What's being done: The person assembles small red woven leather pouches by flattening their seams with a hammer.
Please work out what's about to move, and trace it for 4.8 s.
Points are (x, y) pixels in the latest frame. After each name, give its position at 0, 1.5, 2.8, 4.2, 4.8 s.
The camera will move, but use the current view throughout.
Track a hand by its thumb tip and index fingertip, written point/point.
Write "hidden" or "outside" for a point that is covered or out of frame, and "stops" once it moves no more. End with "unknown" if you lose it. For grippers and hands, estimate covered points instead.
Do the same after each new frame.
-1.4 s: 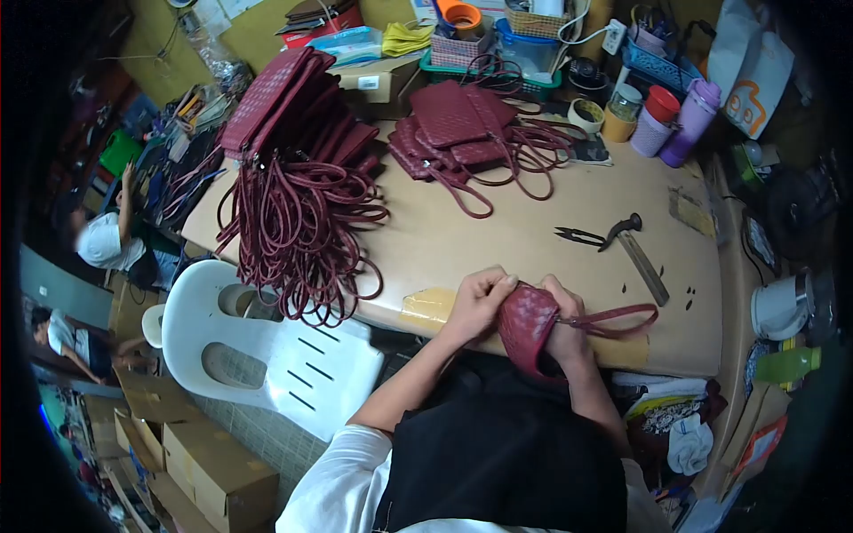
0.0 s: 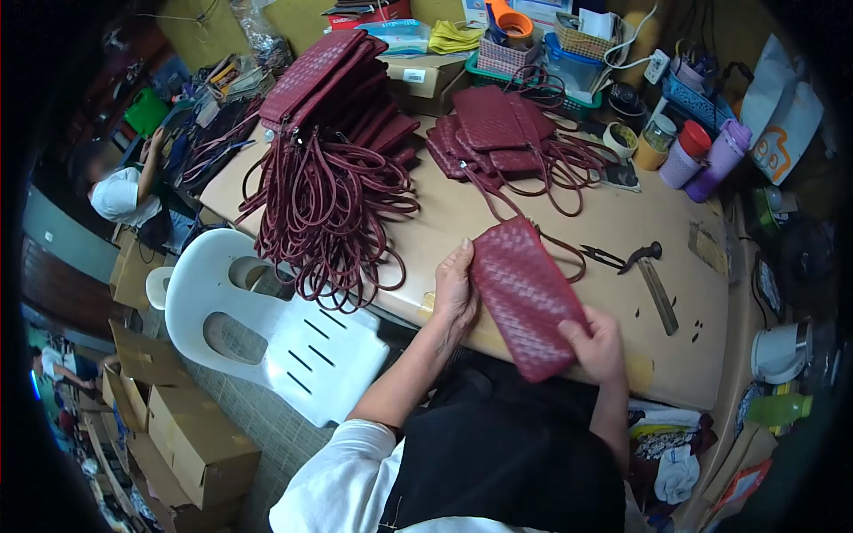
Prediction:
red woven leather pouch: (528, 298) (525, 359) (560, 329) (569, 335) (561, 308)
left hand: (459, 237)/(480, 242) (548, 294)/(551, 309) (531, 302)/(558, 294) (497, 374)/(514, 373) (572, 293)/(597, 258)
right hand: (557, 326)/(559, 317) (573, 323)/(549, 319) (604, 334)/(593, 268) (595, 312)/(596, 309) (579, 326)/(583, 299)

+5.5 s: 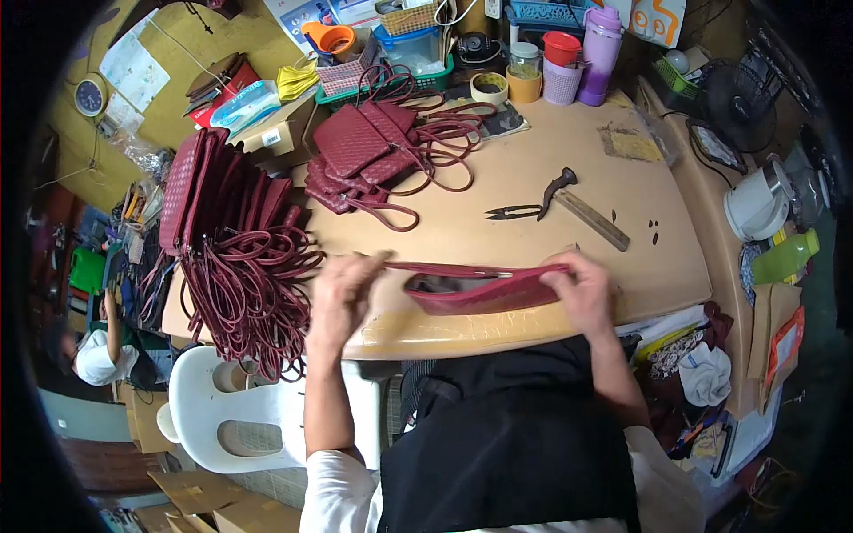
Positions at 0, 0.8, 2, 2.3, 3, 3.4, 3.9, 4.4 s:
red woven leather pouch: (486, 290) (500, 285) (493, 285) (497, 287) (502, 287) (498, 288) (490, 322) (476, 303)
hammer with wooden handle: (584, 211) (579, 209) (466, 232) (489, 233) (606, 262) (594, 214) stops
left hand: (373, 277)/(383, 258) (516, 326)/(521, 279) (472, 320)/(461, 288) (474, 321)/(462, 289) (473, 321)/(462, 291) (453, 265)/(435, 250) (442, 274)/(438, 288) (424, 309)/(443, 297)
right hand: (543, 274)/(545, 268) (579, 231)/(586, 207) (454, 245)/(468, 232) (478, 238)/(493, 226) (596, 263)/(608, 259) (580, 224)/(588, 200) (464, 285)/(486, 290) (489, 248)/(494, 251)

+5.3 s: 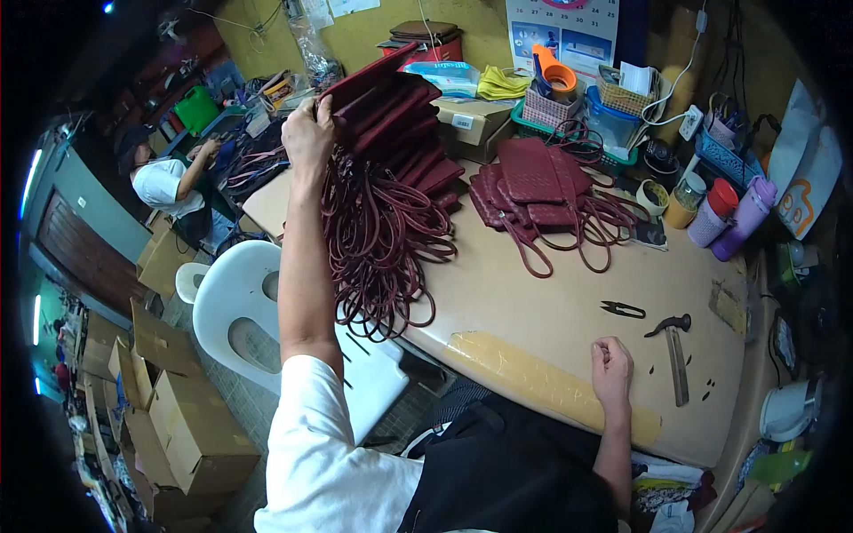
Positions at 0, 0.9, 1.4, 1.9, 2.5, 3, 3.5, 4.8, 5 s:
red woven leather pouch: (365, 77) (365, 102) stops
red woven leather pouch: (532, 169) (533, 168) (551, 346) (542, 370) (558, 379) (601, 372) (577, 376) (552, 352) (551, 352)
hammer with wooden handle: (676, 357) (676, 357) (676, 357) (676, 357) (676, 357) (676, 357) (676, 357) (657, 372) (636, 366)
left hand: (329, 96)/(324, 101) (540, 199)/(539, 189) (519, 406)/(530, 388) (560, 313)/(565, 307) (578, 341)/(568, 347) (552, 355)/(546, 350) (534, 342)/(540, 324) (576, 406)/(595, 376) (577, 405)/(594, 377)
right hand: (596, 348)/(597, 349) (672, 337)/(686, 322) (649, 344)/(655, 336) (585, 335)/(585, 325) (606, 367)/(605, 371) (668, 360)/(657, 367) (642, 378)/(637, 374) (655, 366)/(646, 368) (633, 368)/(637, 364)

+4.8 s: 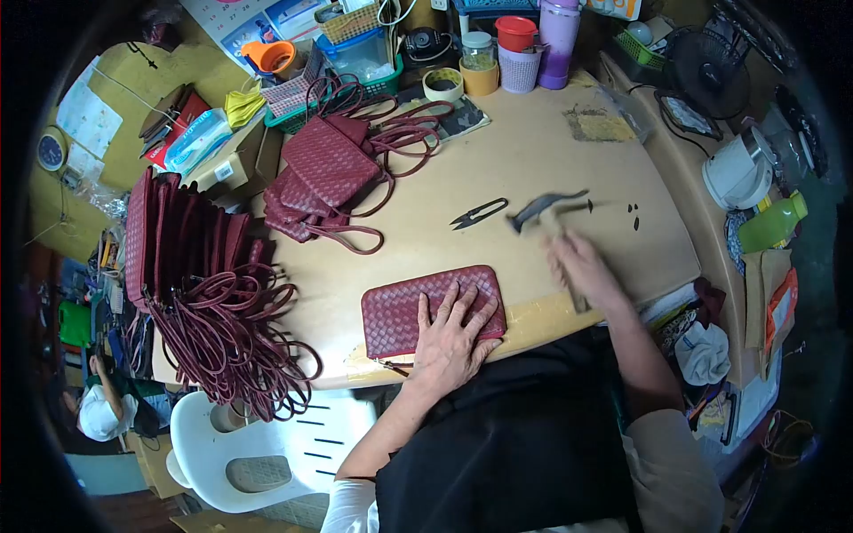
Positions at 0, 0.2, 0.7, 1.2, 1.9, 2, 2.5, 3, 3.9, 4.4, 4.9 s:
red woven leather pouch: (433, 312) (433, 313) (431, 312) (432, 314) (432, 314) (431, 312) (448, 324) stops
hammer with wooden handle: (560, 247) (527, 263) (529, 274) (523, 226) (520, 267) (522, 259) (405, 267) (394, 276) (498, 242) (542, 259) (520, 261)
left hand: (498, 342)/(493, 302) (498, 340)/(493, 303) (495, 339)/(491, 302) (496, 340)/(492, 302) (494, 345)/(491, 304) (485, 355)/(477, 311) (454, 361)/(432, 331) (455, 357)/(432, 331) (457, 355)/(438, 321) stops
right hand: (552, 244)/(546, 250) (523, 271)/(527, 260) (525, 286)/(537, 271) (519, 235)/(531, 226) (514, 277)/(527, 261) (520, 275)/(529, 254) (396, 284)/(406, 260) (390, 293)/(392, 270) (486, 264)/(501, 248) (524, 275)/(536, 263) (507, 268)/(522, 252)

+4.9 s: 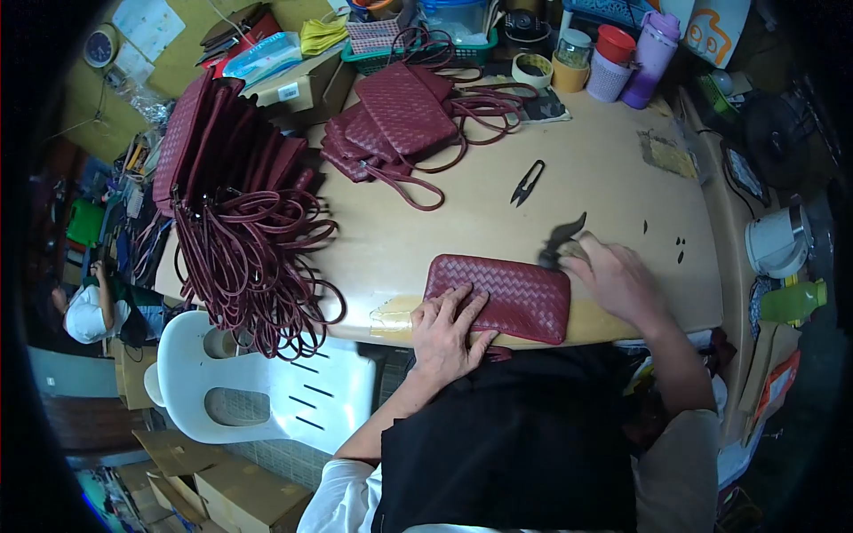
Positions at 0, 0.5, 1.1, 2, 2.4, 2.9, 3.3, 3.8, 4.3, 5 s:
red woven leather pouch: (497, 298) (488, 308) (492, 297) (502, 296) (503, 299) (484, 314) (192, 159) (178, 127) (173, 136) (173, 136)
red woven leather pouch: (405, 109) (405, 109) (405, 109) (405, 109) (405, 109) (405, 109) (405, 109) (405, 109) (405, 105) (484, 297)
hammer with wooden handle: (582, 259) (463, 251) (509, 243) (607, 278) (629, 247) (605, 212) stops
left hand: (493, 330)/(483, 295) (488, 335)/(478, 298) (492, 332)/(480, 294) (494, 331)/(487, 296) (473, 306)/(447, 262) (466, 304)/(458, 272) (133, 218)/(112, 200) (178, 159)/(162, 156) (424, 150)/(408, 111) (415, 302)/(406, 284)
right hand: (570, 261)/(585, 250) (453, 260)/(466, 253) (502, 260)/(514, 247) (590, 283)/(601, 272) (599, 245)/(610, 226) (507, 348)/(515, 286) (553, 293)/(556, 277) (608, 251)/(614, 224) (609, 215)/(609, 192) (549, 267)/(559, 240)

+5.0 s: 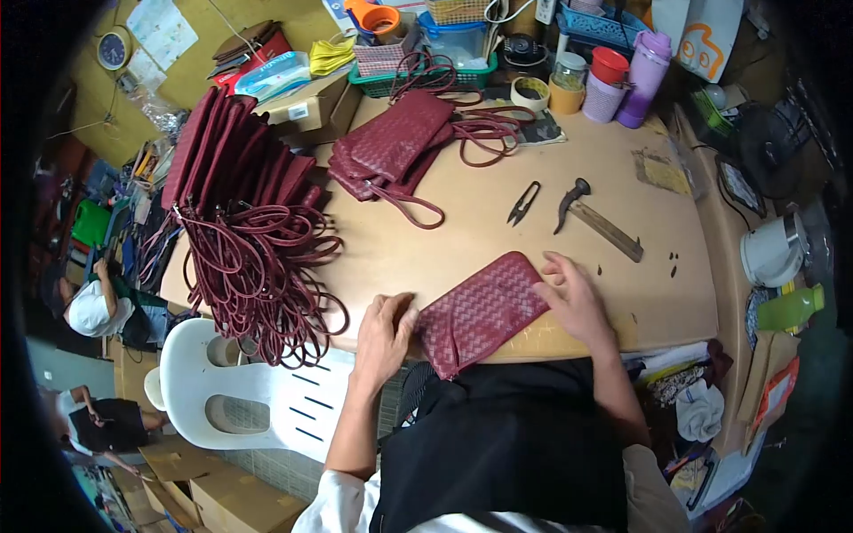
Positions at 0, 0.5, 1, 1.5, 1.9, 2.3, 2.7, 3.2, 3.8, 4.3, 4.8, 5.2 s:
red woven leather pouch: (481, 312) (487, 325) (496, 300) (497, 300) (503, 307) (518, 288) (468, 265) (504, 291) (480, 301) (445, 323) (497, 331) (489, 333)
left hand: (415, 315)/(407, 299) (418, 303)/(422, 312) (436, 272)/(438, 280) (432, 277)/(440, 285) (443, 276)/(456, 270) (469, 314)/(471, 318) (486, 324)/(478, 327) (490, 321)/(491, 316) (527, 363)/(526, 327) (440, 282)/(420, 263) (517, 329)/(491, 265) (488, 344)/(480, 268)
right hand: (542, 283)/(553, 257) (555, 279)/(556, 296) (565, 267)/(563, 278) (565, 270)/(564, 276) (461, 345)/(482, 314) (473, 349)/(496, 343) (499, 332)/(508, 326) (514, 341)/(527, 333) (530, 360)/(534, 360) (514, 400)/(524, 373) (513, 337)/(509, 272) (514, 335)/(514, 267)

